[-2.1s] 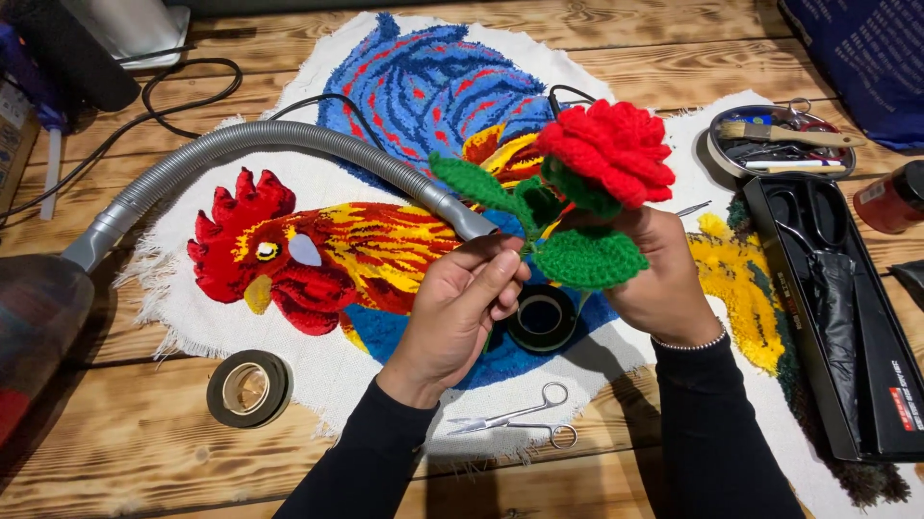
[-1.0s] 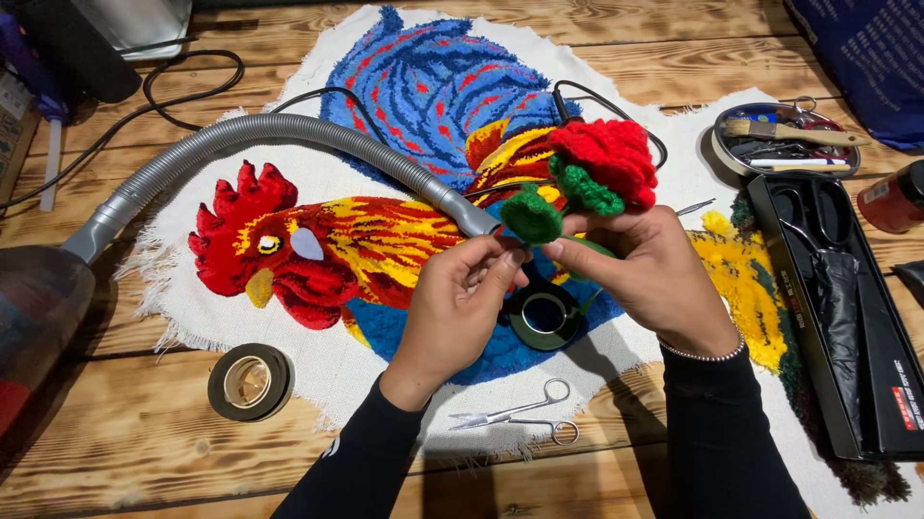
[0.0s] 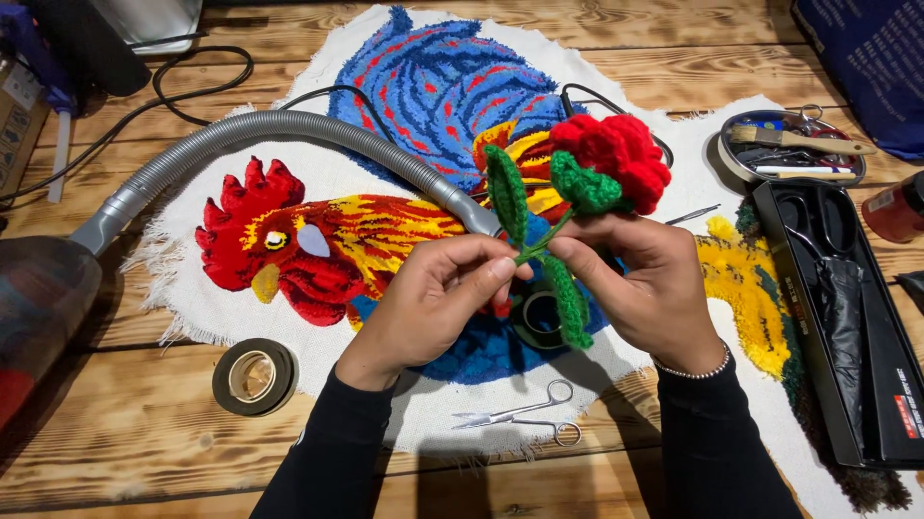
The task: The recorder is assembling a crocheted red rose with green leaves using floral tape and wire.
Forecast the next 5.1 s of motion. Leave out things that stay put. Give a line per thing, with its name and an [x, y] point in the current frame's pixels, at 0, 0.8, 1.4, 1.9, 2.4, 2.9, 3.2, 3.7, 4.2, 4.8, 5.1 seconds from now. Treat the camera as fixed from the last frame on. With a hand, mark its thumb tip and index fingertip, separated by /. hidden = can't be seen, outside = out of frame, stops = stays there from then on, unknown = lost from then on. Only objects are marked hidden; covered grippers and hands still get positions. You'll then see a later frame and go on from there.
crocheted red rose with green leaves: [575, 195] [600, 210] [580, 197] [559, 184] [569, 189] [583, 213] [581, 223] [597, 217] [585, 223] [575, 221] [578, 227]
left hand: [508, 268]/[526, 276] [520, 270]/[544, 251] [507, 264]/[531, 248] [491, 243]/[493, 228] [496, 242]/[494, 232] [507, 267]/[515, 282] [508, 277]/[516, 315] [536, 284]/[532, 284] [520, 277]/[521, 266] [507, 272]/[518, 272] [505, 270]/[525, 290]
right hand: [559, 249]/[557, 244] [567, 259]/[583, 193] [551, 249]/[554, 231] [538, 230]/[527, 220] [548, 232]/[536, 220] [570, 253]/[544, 233] [564, 263]/[552, 249] [575, 255]/[571, 236] [581, 270]/[564, 263] [561, 259]/[565, 245] [564, 261]/[560, 252]

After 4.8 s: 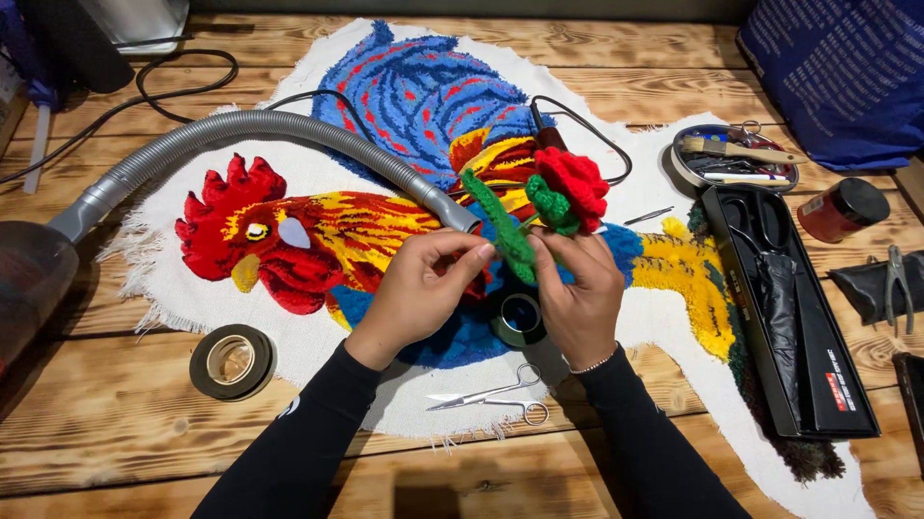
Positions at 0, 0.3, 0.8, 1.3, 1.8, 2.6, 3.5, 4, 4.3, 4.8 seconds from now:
crocheted red rose with green leaves: [546, 209] [549, 216] [556, 226] [554, 217] [550, 200] [554, 213] [551, 219] [568, 212] [564, 208] [552, 217]
left hand: [486, 254]/[496, 256] [485, 252]/[502, 272] [492, 256]/[510, 288] [496, 264]/[513, 285] [516, 262]/[513, 242] [502, 255]/[511, 255] [494, 258]/[504, 279] [524, 271]/[516, 226] [522, 255]/[527, 230] [517, 263]/[528, 251]
right hand: [533, 243]/[538, 230] [536, 247]/[533, 240] [544, 245]/[547, 201] [543, 246]/[542, 186] [537, 236]/[531, 230] [553, 238]/[540, 224] [551, 249]/[542, 228] [558, 231]/[552, 216] [556, 232]/[547, 224] [557, 244]/[540, 247]

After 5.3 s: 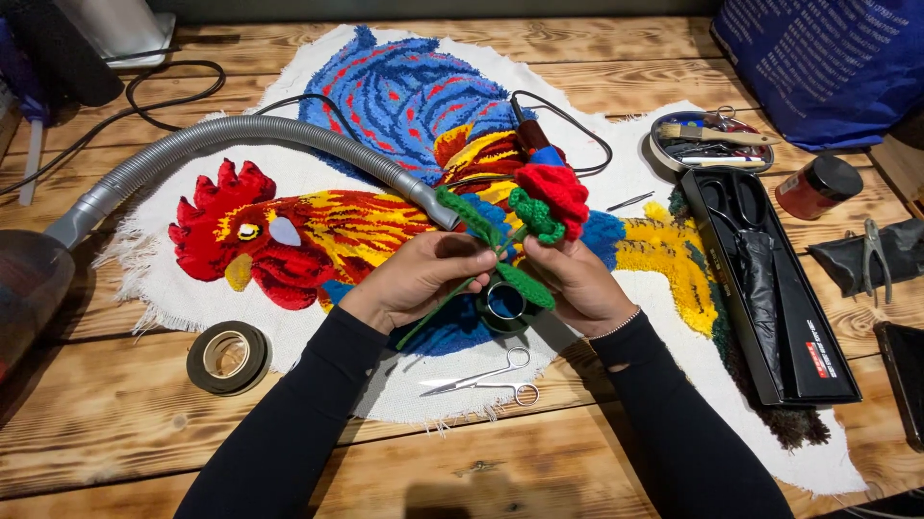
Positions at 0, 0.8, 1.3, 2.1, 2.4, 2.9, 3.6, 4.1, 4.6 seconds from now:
crocheted red rose with green leaves: [528, 219] [524, 201] [534, 216] [529, 226] [524, 211] [526, 202] [497, 184] [403, 119] [351, 104]
roll of green floral tape: [505, 304] [505, 304] [505, 304] [505, 304] [505, 304] [505, 304] [499, 301] [530, 278] [566, 265]
left hand: [485, 257]/[494, 258] [512, 280]/[499, 258] [490, 252]/[484, 235] [476, 264]/[468, 238] [476, 248]/[470, 225] [473, 243]/[457, 237] [441, 221]/[439, 209] [360, 180]/[354, 162] [321, 171]/[320, 151]
right hand: [529, 235]/[510, 221] [529, 225]/[518, 225] [534, 234]/[530, 223] [532, 245]/[529, 213] [529, 232]/[522, 205] [532, 225]/[524, 221] [498, 290]/[498, 249] [520, 297]/[524, 254] [574, 286]/[580, 275]

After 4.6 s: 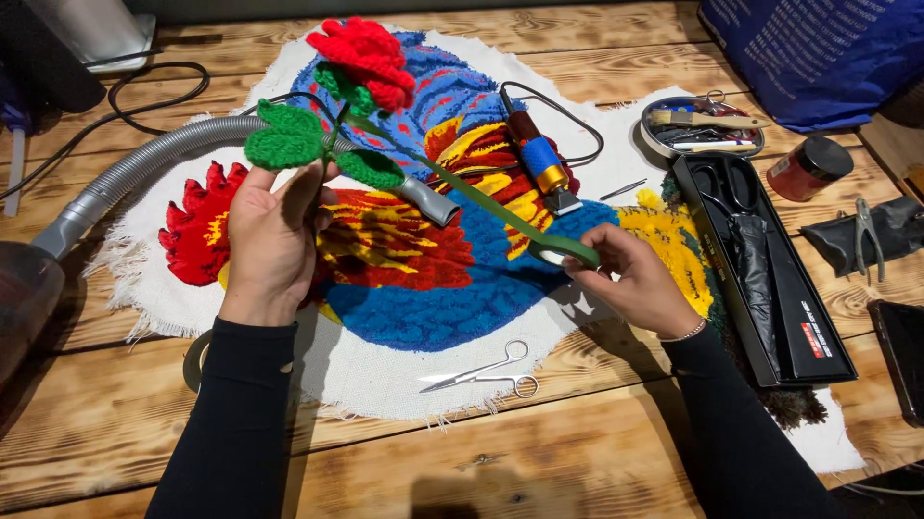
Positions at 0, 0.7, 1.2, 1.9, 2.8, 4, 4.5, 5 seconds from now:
crocheted red rose with green leaves: [341, 98] [298, 95] [317, 103] [416, 150] [400, 146] [468, 162] [477, 155] [479, 149]
roll of green floral tape: [564, 252] [613, 274] [652, 272] [639, 316] stops
left hand: [314, 167]/[311, 147] [272, 163]/[267, 157] [289, 167]/[287, 163] [374, 210]/[375, 192] [364, 213]/[360, 196] [438, 228]/[444, 229] [432, 222]/[449, 214] [447, 239]/[453, 219]
right hand: [574, 273]/[579, 261] [634, 290]/[622, 291] [664, 309]/[662, 294] [498, 214]/[470, 183] [466, 193]/[457, 198] [482, 187]/[483, 184] [489, 181]/[480, 178] [502, 177]/[501, 198]

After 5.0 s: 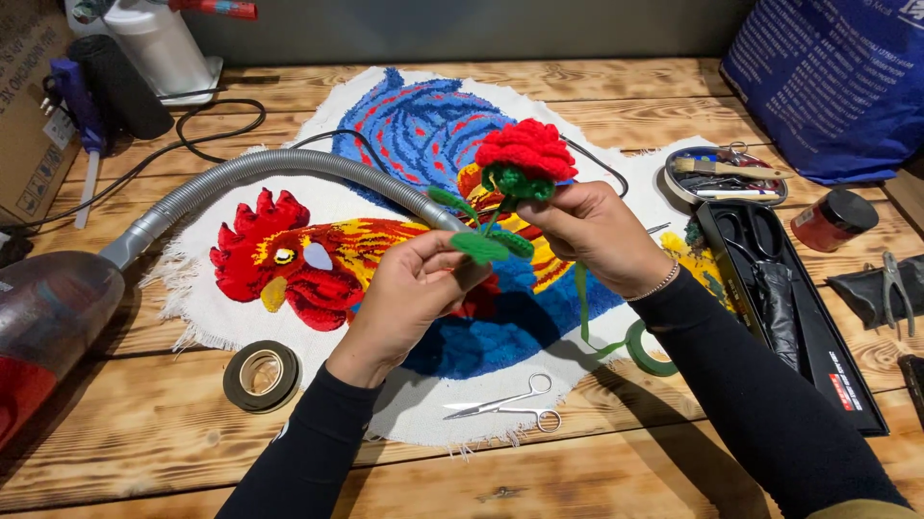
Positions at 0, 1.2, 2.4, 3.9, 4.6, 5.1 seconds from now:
crocheted red rose with green leaves: [511, 187] [546, 188] [531, 191] [535, 202] [536, 202] [529, 204]
left hand: [478, 265]/[485, 248] [486, 249]/[506, 264] [530, 223]/[510, 216] [535, 236]/[530, 230] [531, 233]/[538, 232] [530, 240]/[530, 236]
right hand: [531, 213]/[529, 232] [553, 217]/[541, 206] [540, 210]/[530, 207] [557, 217]/[550, 228] [557, 225]/[544, 220] [557, 221]/[543, 228]

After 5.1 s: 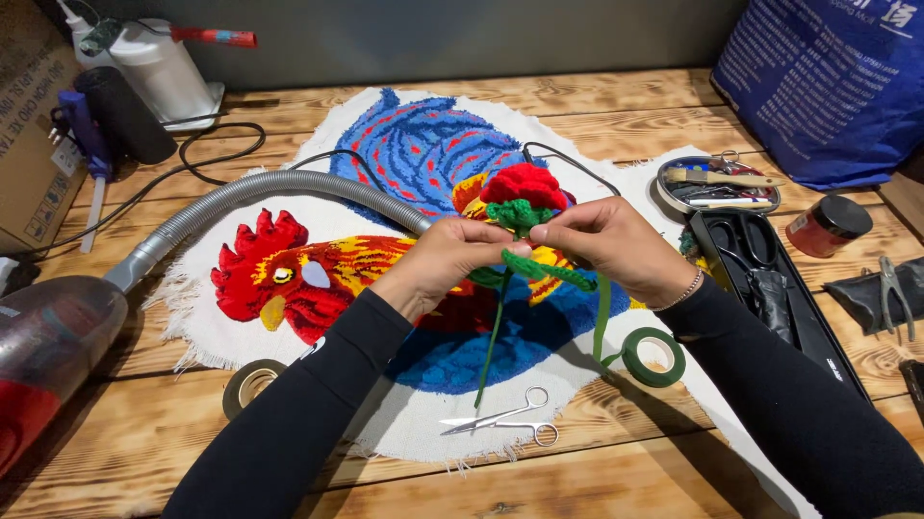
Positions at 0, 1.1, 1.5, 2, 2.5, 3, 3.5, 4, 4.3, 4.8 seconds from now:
crocheted red rose with green leaves: [517, 219] [538, 246] [530, 224] [530, 204] [530, 220] [539, 197] [527, 202] [529, 204] [536, 204] [543, 202]
left hand: [520, 254]/[520, 250] [528, 273]/[546, 266] [530, 251]/[534, 242] [535, 236]/[529, 249] [532, 250]/[543, 242] [531, 227]/[517, 212] [532, 235]/[528, 226] [527, 235]/[525, 228] [530, 235]/[535, 231] [529, 229]/[539, 227]
right hand: [545, 235]/[532, 241] [554, 251]/[536, 242] [547, 233]/[538, 236] [553, 217]/[542, 231] [553, 226]/[535, 229] [541, 211]/[535, 212] [548, 216]/[540, 229] [552, 216]/[540, 223] [553, 222]/[547, 230] [564, 221]/[551, 228]

